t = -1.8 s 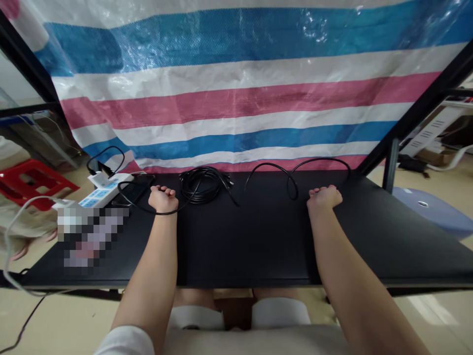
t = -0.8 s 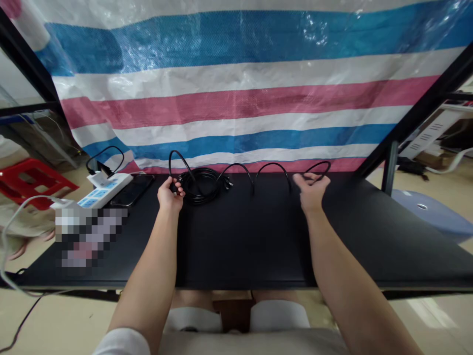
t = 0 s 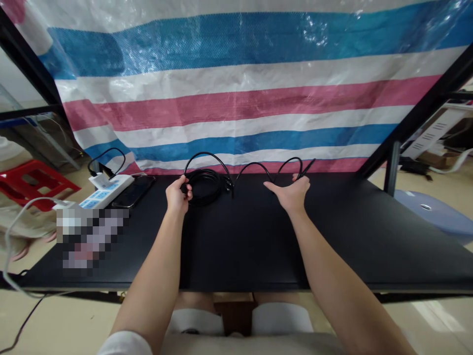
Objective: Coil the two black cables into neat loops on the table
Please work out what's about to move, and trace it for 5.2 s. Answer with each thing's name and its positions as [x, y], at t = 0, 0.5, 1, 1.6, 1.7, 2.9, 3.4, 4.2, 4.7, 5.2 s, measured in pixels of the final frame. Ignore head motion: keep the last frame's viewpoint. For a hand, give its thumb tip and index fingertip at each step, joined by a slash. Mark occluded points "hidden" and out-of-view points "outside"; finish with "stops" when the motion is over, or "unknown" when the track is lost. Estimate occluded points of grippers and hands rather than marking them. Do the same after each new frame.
black cable: [248, 166] [257, 177] [258, 172] [251, 176] [248, 176] [242, 185] [236, 187] [199, 180] [198, 186] [246, 189]
coiled black cable bundle: [205, 186] [205, 186] [205, 186] [205, 186] [205, 186] [205, 186] [205, 186] [205, 186] [192, 191] [245, 193]
right hand: [270, 180]/[292, 180] [297, 164]/[293, 183] [270, 170]/[277, 183] [278, 169]/[276, 195] [269, 173]/[274, 196] [247, 182]/[255, 194] [240, 190]/[249, 187] [213, 175]/[211, 179] [198, 200]/[205, 197] [248, 208]/[255, 203]

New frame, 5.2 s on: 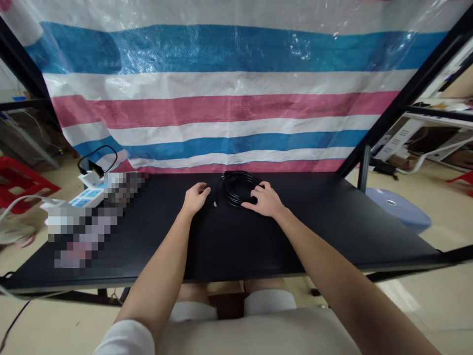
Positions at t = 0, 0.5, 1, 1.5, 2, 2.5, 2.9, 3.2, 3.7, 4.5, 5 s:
black cable: [239, 187] [259, 180] [259, 179] [261, 179] [263, 172] [251, 171] [230, 171] [224, 175] [230, 176] [222, 181] [239, 174]
coiled black cable bundle: [239, 189] [260, 181] stops
left hand: [208, 189]/[209, 186] [196, 189]/[198, 188] [198, 191]/[197, 189] [197, 191]/[196, 190] [198, 190]/[198, 188] [225, 190]/[225, 189] [187, 169]/[190, 179] [156, 175]/[162, 183] [149, 185]/[154, 188] unknown
right hand: [241, 204]/[247, 200] [250, 190]/[258, 192] [263, 182]/[262, 187] [272, 186]/[270, 183] [279, 178]/[278, 176] [264, 176]/[260, 172] [296, 174]/[282, 174] [273, 181]/[275, 181] [295, 174]/[295, 176] [239, 192]/[246, 188] [258, 176]/[261, 186]

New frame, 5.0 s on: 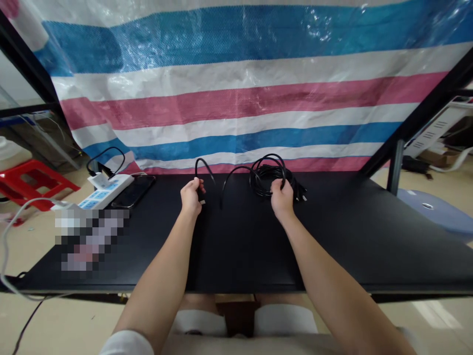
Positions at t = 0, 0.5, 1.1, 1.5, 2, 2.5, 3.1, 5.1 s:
black cable: [248, 175] [253, 179] [243, 188] [244, 189] [241, 193] [231, 196] [230, 192] [220, 185]
left hand: [199, 175]/[200, 182] [213, 177]/[210, 190] [221, 188]/[220, 198] [236, 188]/[232, 195] [224, 174]/[221, 195] [211, 183]/[214, 187] [229, 201]/[219, 188] [201, 173]/[203, 183]
right hand: [270, 176]/[272, 187] [273, 173]/[271, 189] [252, 190]/[256, 195] [251, 187]/[263, 195] [243, 192]/[257, 198] [237, 200]/[242, 187] [233, 205]/[239, 189] [296, 175]/[294, 174]

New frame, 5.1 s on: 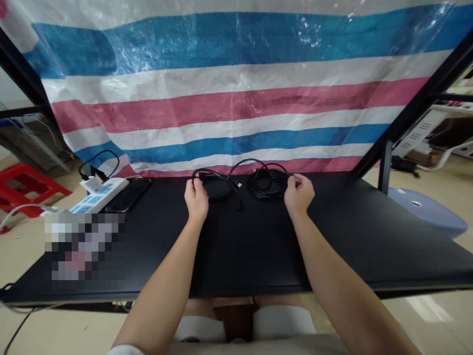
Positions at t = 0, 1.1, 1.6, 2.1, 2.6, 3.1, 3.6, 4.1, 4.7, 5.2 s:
black cable: [240, 173] [238, 177] [242, 176] [244, 184] [234, 178] [238, 178] [247, 170] [253, 167] [256, 173] [250, 182]
left hand: [198, 175]/[200, 186] [208, 177]/[210, 186] [154, 186]/[156, 194] [150, 195]/[149, 201] [153, 187]/[161, 191] [155, 180]/[161, 189] [156, 177]/[162, 188] [178, 174]/[181, 187] [203, 180]/[204, 193] [227, 197]/[222, 203]

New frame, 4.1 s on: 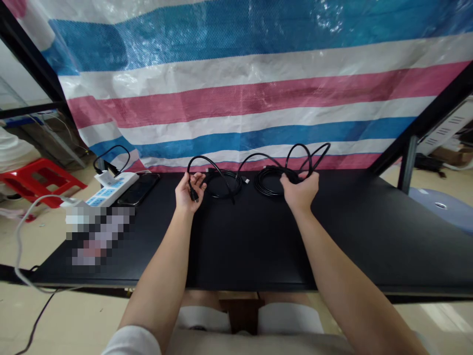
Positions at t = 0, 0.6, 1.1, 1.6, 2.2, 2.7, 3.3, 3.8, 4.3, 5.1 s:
black cable: [262, 163] [265, 168] [258, 178] [246, 185] [245, 190] [243, 192] [229, 198] [219, 183] [220, 184] [224, 181]
left hand: [187, 168]/[189, 182] [211, 175]/[212, 188] [235, 192]/[229, 199] [242, 189]/[234, 183] [236, 184]/[225, 188] [225, 183]/[226, 181] [218, 179]/[213, 176] [227, 196]/[221, 188] [226, 197]/[227, 195] [256, 207]/[261, 199]
right hand: [278, 172]/[300, 176] [247, 191]/[270, 180] [283, 169]/[283, 192] [255, 181]/[266, 197] [248, 190]/[257, 186] [255, 188]/[255, 185] [242, 188]/[244, 192] [231, 179]/[232, 176] [231, 184]/[229, 183] [279, 184]/[276, 181]

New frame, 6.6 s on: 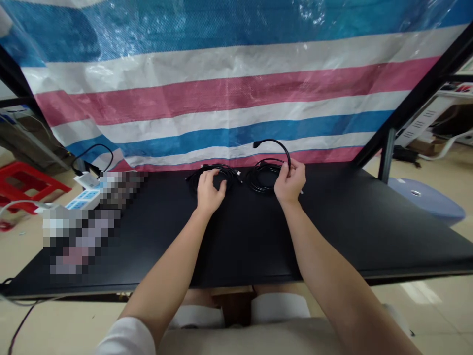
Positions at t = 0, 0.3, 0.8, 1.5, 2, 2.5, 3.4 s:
black cable: [272, 158] [257, 165] [240, 162] [247, 172] [239, 171] [247, 164] [249, 168]
left hand: [224, 179]/[220, 173] [232, 179]/[232, 176] [175, 157]/[185, 180] [166, 157]/[175, 174] [149, 171]/[155, 181] [190, 167]/[193, 174] [221, 174]/[219, 180]
right hand: [284, 163]/[283, 160] [267, 170]/[264, 164] [299, 172]/[294, 172] [303, 170]/[309, 172] [341, 167]/[325, 175] [278, 159]/[278, 172] [248, 173]/[268, 180]

